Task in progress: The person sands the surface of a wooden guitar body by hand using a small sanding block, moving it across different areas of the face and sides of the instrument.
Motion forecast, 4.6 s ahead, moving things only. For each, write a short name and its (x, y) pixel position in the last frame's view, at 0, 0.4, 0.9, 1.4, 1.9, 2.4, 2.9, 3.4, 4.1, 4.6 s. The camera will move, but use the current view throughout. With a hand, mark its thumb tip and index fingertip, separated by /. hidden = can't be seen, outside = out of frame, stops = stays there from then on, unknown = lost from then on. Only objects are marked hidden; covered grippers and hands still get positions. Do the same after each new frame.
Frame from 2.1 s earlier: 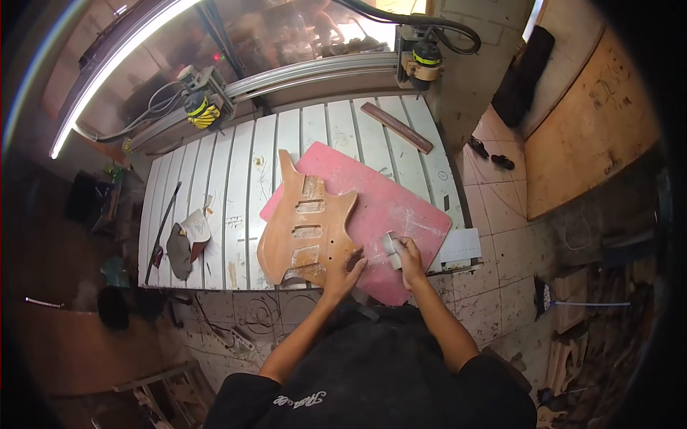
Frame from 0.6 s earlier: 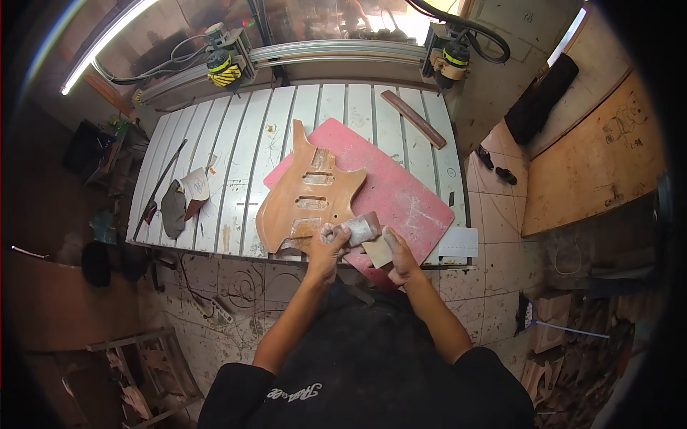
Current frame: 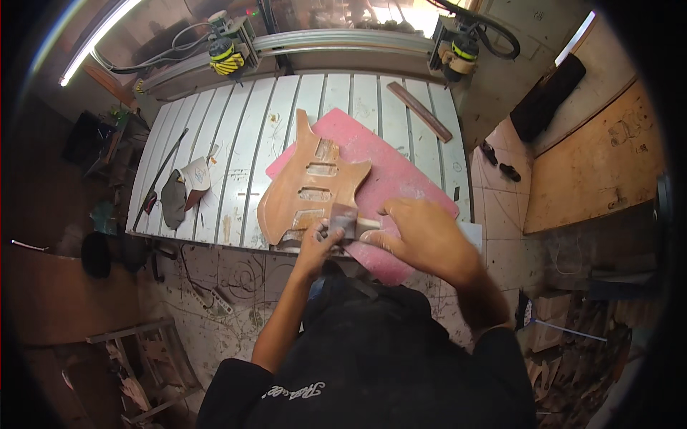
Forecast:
small sanding block with sandpaper: (353, 223) (339, 222) (338, 222) (360, 246) (352, 234) (370, 173) (352, 181) (353, 206) (350, 188) (353, 202)
left hand: (342, 231)/(342, 224) (327, 228)/(325, 222) (329, 231)/(329, 227) (347, 241)/(343, 223) (340, 238)/(338, 208) (330, 165)/(304, 147) (340, 163)/(315, 159) (339, 163)/(314, 159) (336, 158)/(311, 157) (336, 157)/(310, 155)
right hand: (367, 237)/(383, 224) (287, 350)/(291, 319) (340, 221)/(349, 194) (360, 225)/(345, 239) (355, 223)/(340, 224) (367, 184)/(366, 170) (355, 195)/(347, 181) (355, 218)/(346, 208) (351, 202)/(343, 192) (355, 213)/(349, 205)

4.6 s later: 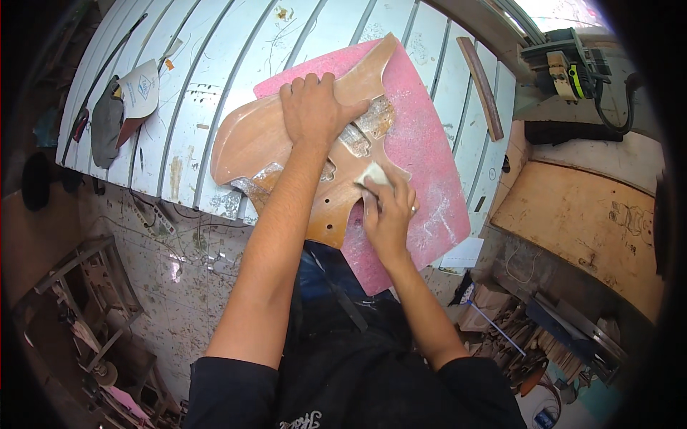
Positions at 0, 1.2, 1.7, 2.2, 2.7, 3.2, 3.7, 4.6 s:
small sanding block with sandpaper: (372, 179) (374, 149) (379, 137) (360, 184) (369, 153) (377, 131) (360, 180) (372, 140)
left hand: (368, 105)/(328, 85) (365, 104)/(325, 85) (366, 104)/(325, 84) (363, 105)/(322, 86) (363, 104)/(323, 85) (363, 103)/(323, 85) (363, 105)/(321, 85) (340, 130)/(320, 86)
right hand: (370, 195)/(365, 182) (368, 171)/(366, 159) (369, 157)/(371, 145) (360, 194)/(359, 184) (363, 169)/(364, 158) (366, 152)/(371, 143) (358, 187)/(359, 178) (364, 163)/(365, 155)

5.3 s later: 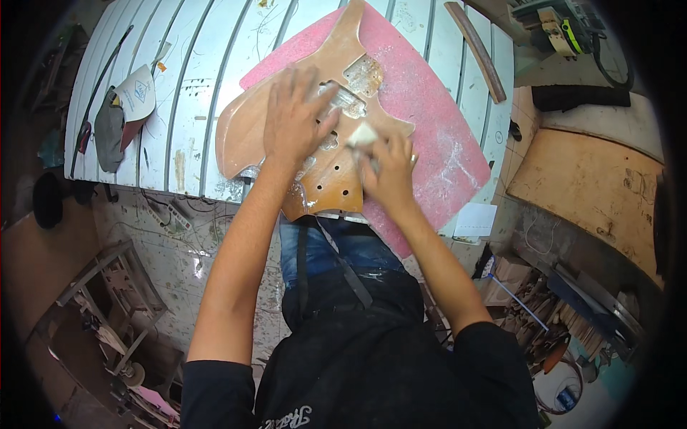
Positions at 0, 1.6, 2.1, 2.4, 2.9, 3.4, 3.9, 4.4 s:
small sanding block with sandpaper: (363, 138) (373, 96) (369, 105) (374, 90) (360, 120) (354, 150) (373, 97) (368, 100)
left hand: (335, 108)/(325, 77) (340, 111)/(326, 102) stops
right hand: (362, 158)/(361, 147) (364, 129)/(367, 120) (364, 132)/(368, 121) (367, 117)/(371, 109) (360, 143)/(362, 134) (356, 157)/(358, 148) (368, 125)/(373, 118) (363, 130)/(368, 122)

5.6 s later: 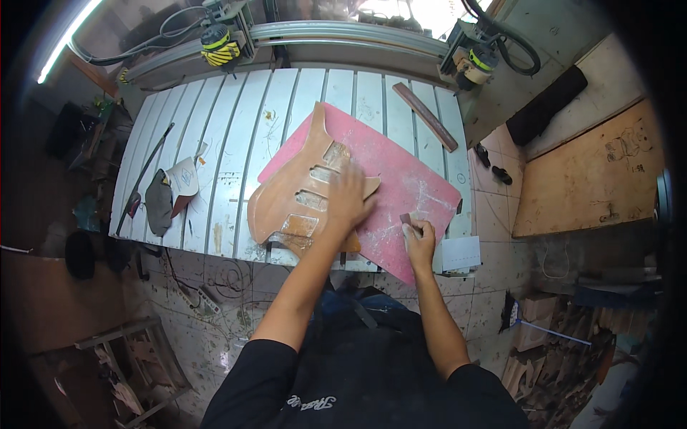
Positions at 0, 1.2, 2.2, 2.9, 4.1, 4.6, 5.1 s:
wooden guitar body: (311, 195) (306, 198) (330, 199) (328, 195) stops
small sanding block with sandpaper: (410, 227) (395, 221) (359, 180) (371, 144) (350, 161) (371, 143) (351, 157)
left hand: (377, 201)/(359, 168) (280, 212)/(257, 195) (344, 160)/(339, 149) (342, 160)/(342, 158) (332, 172)/(336, 155) stops
right hand: (406, 225)/(411, 222) (387, 214)/(391, 210) (361, 190)/(357, 181) (369, 161)/(365, 152) (353, 170)/(352, 161) (361, 160)/(361, 151) (353, 166)/(351, 157)

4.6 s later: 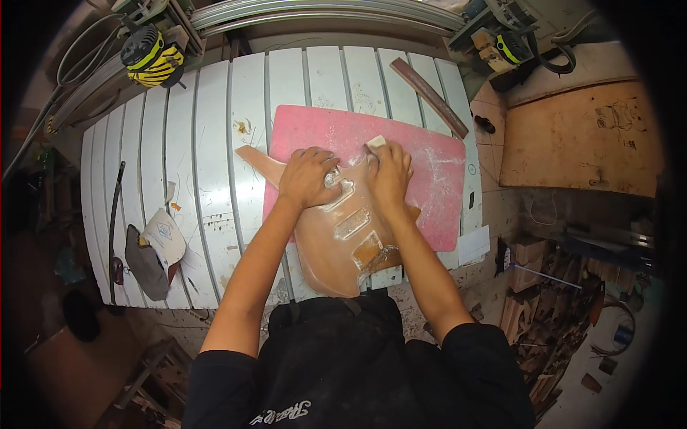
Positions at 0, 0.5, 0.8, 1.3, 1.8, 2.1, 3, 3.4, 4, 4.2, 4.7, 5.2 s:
small sanding block with sandpaper: (376, 146) (354, 167) (352, 169) (370, 154) (365, 155) (361, 157) (352, 167) (381, 146) (371, 151) (352, 170) (371, 152) (334, 179)
left hand: (337, 187)/(334, 162) (337, 187)/(335, 161) (338, 188)/(334, 162) (337, 187)/(336, 163) (327, 171)/(330, 156) (318, 163)/(321, 152) (318, 162)/(319, 154) (321, 165)/(319, 161) (321, 164)/(320, 158) (319, 164)/(318, 158) (320, 164)/(318, 157) (312, 161)/(316, 155)
right hand: (366, 168)/(364, 157) (358, 178)/(355, 167) (359, 178)/(357, 166) (364, 172)/(364, 164) (360, 177)/(360, 166) (365, 171)/(365, 162) (355, 178)/(354, 169) (377, 159)/(379, 150) (370, 167)/(371, 160) (356, 181)/(358, 171) (360, 172)/(364, 164) (343, 190)/(344, 179)

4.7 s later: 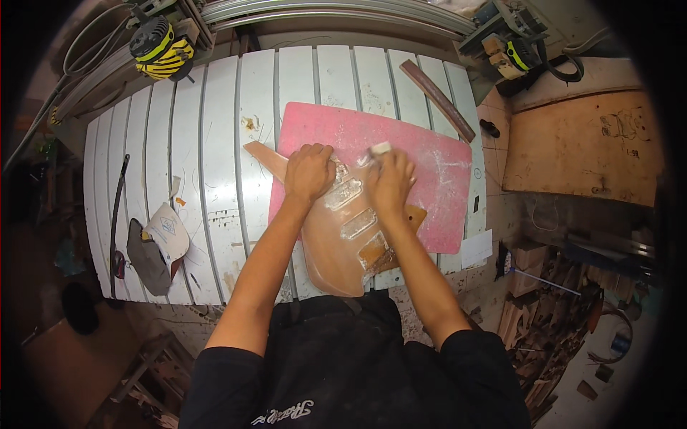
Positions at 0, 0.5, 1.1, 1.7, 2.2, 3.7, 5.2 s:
small sanding block with sandpaper: (379, 152) (341, 179) (364, 165) (380, 154) (375, 193) (438, 207) (393, 205)
left hand: (327, 163)/(325, 156) (319, 160)/(323, 154) (332, 162)/(325, 154) (338, 163)/(326, 154) (337, 162)/(327, 156) (384, 192)/(373, 149) (354, 205)/(331, 167)
right hand: (367, 172)/(372, 165) (349, 190)/(351, 179) (365, 181)/(369, 172) (379, 173)/(381, 164) (378, 200)/(379, 190) (431, 209)/(438, 204) (387, 223)/(386, 210)

